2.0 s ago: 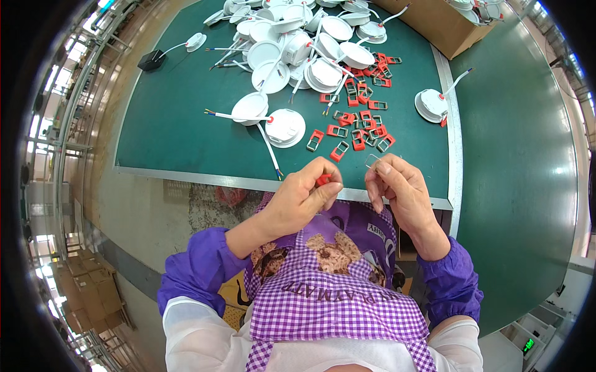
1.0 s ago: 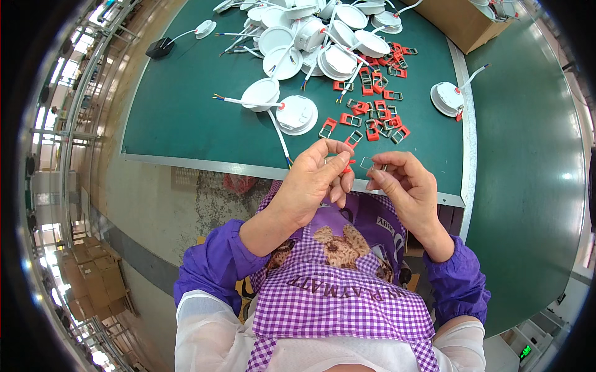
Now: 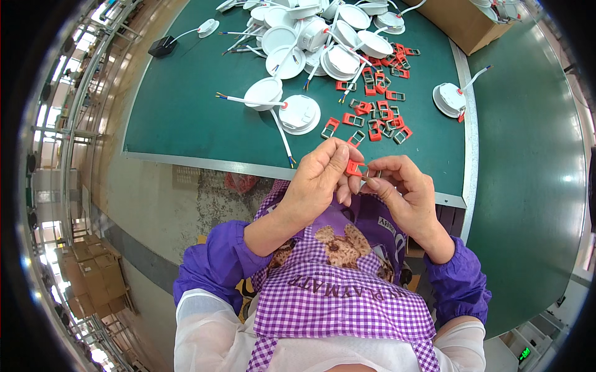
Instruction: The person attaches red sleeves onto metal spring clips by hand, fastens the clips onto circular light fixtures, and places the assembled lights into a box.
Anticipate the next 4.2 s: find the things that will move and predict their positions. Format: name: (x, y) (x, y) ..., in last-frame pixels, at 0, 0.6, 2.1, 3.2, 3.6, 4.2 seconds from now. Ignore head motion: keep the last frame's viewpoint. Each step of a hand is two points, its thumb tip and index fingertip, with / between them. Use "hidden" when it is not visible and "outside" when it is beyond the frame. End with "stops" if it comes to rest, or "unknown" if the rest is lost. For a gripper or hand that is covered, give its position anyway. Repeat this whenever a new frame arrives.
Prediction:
red plastic sleeve: (353, 168) (356, 172) (364, 159) stops
metal spring clip: (370, 173) (373, 175) (371, 163) (383, 159) stops
left hand: (346, 147)/(359, 160) (351, 149)/(363, 163) (357, 148)/(360, 144) (360, 146)/(365, 147) (360, 147)/(365, 148) (357, 138)/(372, 142)
right hand: (370, 181)/(372, 166) (374, 182)/(375, 170) (373, 169)/(374, 164) (386, 160)/(387, 160) (384, 160)/(386, 162) (386, 151)/(387, 154)

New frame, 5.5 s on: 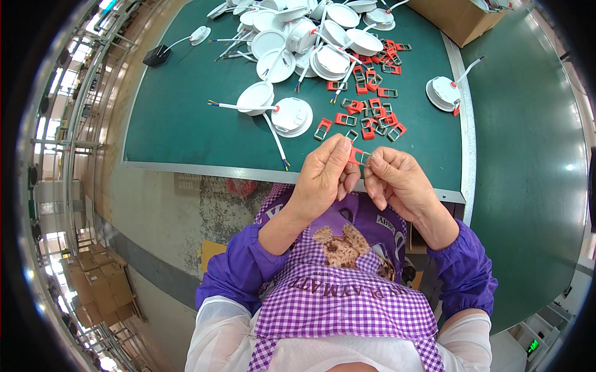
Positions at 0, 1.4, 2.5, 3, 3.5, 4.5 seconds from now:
red plastic sleeve: (356, 156) (356, 156) (449, 94) (468, 93) (458, 74) (440, 80)
metal spring clip: (366, 158) (365, 160) (454, 102) (471, 101) (462, 99) (434, 95)
round white light fixture with cable: (443, 93) (443, 93) (443, 93) (443, 93) (443, 93) (397, 100)
right hand: (376, 154)/(371, 169) (389, 143)/(368, 153) (459, 102)/(449, 97) (476, 99)/(467, 92) (474, 82)/(468, 77) (450, 90)/(437, 75)

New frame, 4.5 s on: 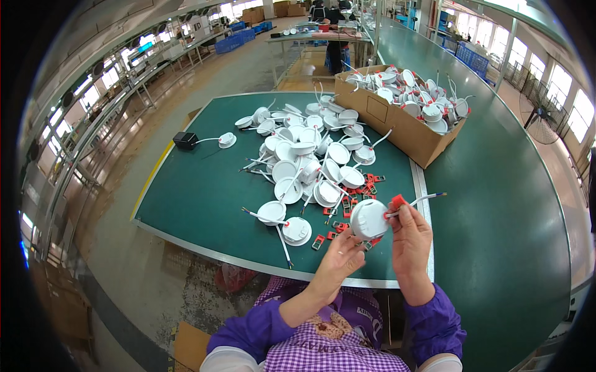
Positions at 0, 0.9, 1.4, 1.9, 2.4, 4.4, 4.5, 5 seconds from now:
red plastic sleeve: (398, 203) (364, 231) (361, 236) (363, 237) (368, 249) (351, 239) (351, 243) (392, 186)
metal spring clip: (393, 214) (371, 236) (365, 242) (365, 245) (367, 259) (346, 249) (347, 253) (386, 198)
round white light fixture with cable: (370, 219) (344, 247) (348, 248) (350, 250) (351, 265) (340, 255) (339, 259) (383, 206)
left hand: (360, 250)/(353, 225) (346, 251)/(343, 239) (351, 251)/(346, 240) (352, 254)/(349, 239) (350, 270)/(351, 254) (348, 257)/(348, 240) (347, 261)/(347, 245) (344, 248)/(340, 222)
right hand: (403, 209)/(396, 200) (375, 236)/(372, 231) (367, 248)/(367, 240) (363, 251)/(367, 245) (365, 264)/(372, 241) (353, 266)/(360, 235) (352, 268)/(358, 241) (392, 205)/(398, 193)

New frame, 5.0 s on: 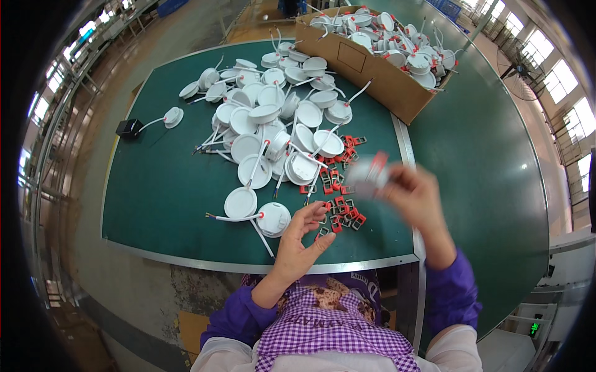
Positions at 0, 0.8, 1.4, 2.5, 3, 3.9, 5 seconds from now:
round white light fixture with cable: (274, 219) (274, 219) (301, 217) (307, 227) (309, 230) (313, 237) (299, 235)
spring clip with red sleeve: hidden hidden (361, 156) (338, 221) (330, 222) (334, 227) (297, 257)
left hand: (333, 238)/(321, 207) (272, 242)/(268, 205) (308, 237)/(295, 193) (315, 233)/(308, 219) (318, 235)/(308, 224) (321, 245)/(313, 231) (295, 235)/(291, 216)
right hand: (382, 184)/(387, 169) (361, 157)/(358, 152) (362, 164)/(366, 160) (347, 227)/(346, 218) (334, 234)/(334, 226) (336, 237)/(340, 219) (358, 206)/(356, 198)

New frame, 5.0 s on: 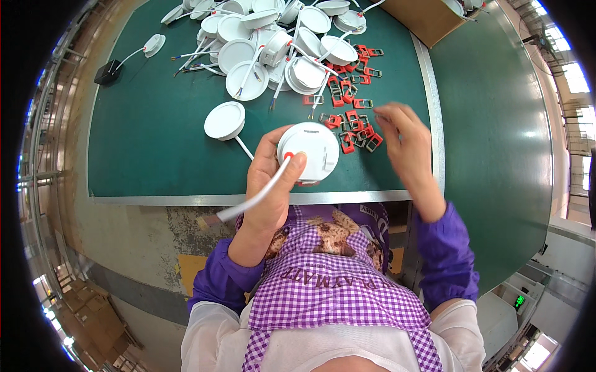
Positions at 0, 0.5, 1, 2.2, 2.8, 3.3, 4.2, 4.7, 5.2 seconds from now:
round white light fixture with cable: (308, 153) (324, 165) (328, 165) (335, 176) (343, 193) (395, 97) hidden hidden hidden
round white light fixture with cable: (224, 121) (224, 121) (224, 121) (224, 121) (224, 121) (224, 121) (218, 148) (266, 159) (280, 160)
spring clip with red sleeve: (304, 182) (319, 195) hidden hidden hidden hidden hidden hidden hidden
spring clip with red sleeve: (362, 103) (385, 112) (349, 153) (353, 164) (361, 176) (432, 80) hidden hidden hidden
spring clip with red sleeve: hidden hidden (303, 146) (303, 146) (303, 146) (303, 146) (290, 150) (285, 135) (273, 154)
left hand: (303, 152)/(297, 129) (333, 169)/(322, 146) (343, 172)/(330, 149) (344, 185)/(339, 161) (350, 205)/(350, 175) (239, 160)/(245, 118) (209, 146)/(213, 133) (266, 159)/(260, 142) (293, 165)/(279, 144)
right hand: (380, 124)/(378, 115) (388, 122)/(389, 119) (363, 168)/(362, 155) (361, 176)/(363, 167) (368, 195)/(370, 156) (423, 102)/(427, 75) (312, 163)/(312, 156) (314, 139)/(312, 132) (311, 156)/(308, 149)

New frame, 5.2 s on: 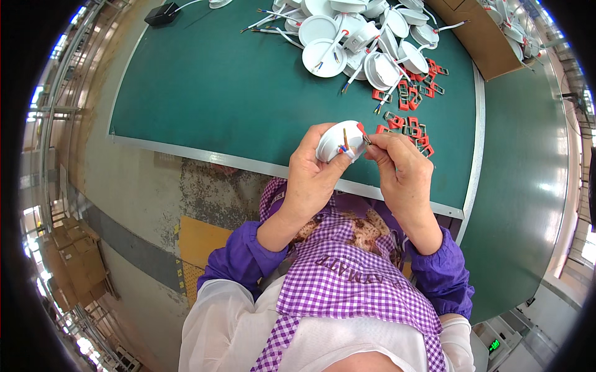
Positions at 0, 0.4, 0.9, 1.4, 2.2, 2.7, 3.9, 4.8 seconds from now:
round white light fixture with cable: (341, 143) (357, 158) (346, 141) (355, 143) (346, 189) (316, 162) (364, 153) (380, 178)
spring clip with red sleeve: (363, 133) (368, 127) (373, 134) (378, 134) (373, 181) (319, 191) hidden hidden
spring clip with red sleeve: (386, 132) (386, 132) (386, 132) (386, 132) (386, 132) (384, 132) (387, 145) (404, 167)
left hand: (354, 151)/(343, 128) (362, 164)/(356, 140) (359, 151)/(350, 127) (362, 154)/(358, 131) (351, 204)/(353, 172) (301, 152)/(309, 136) (376, 165)/(373, 140) (383, 198)/(384, 163)
right hand: (373, 148)/(373, 140) (379, 143)/(381, 134) (380, 150)/(380, 140) (383, 147)/(384, 141) (371, 194)/(374, 170) (392, 138)/(395, 128) (390, 161)/(394, 152) (403, 184)/(402, 156)

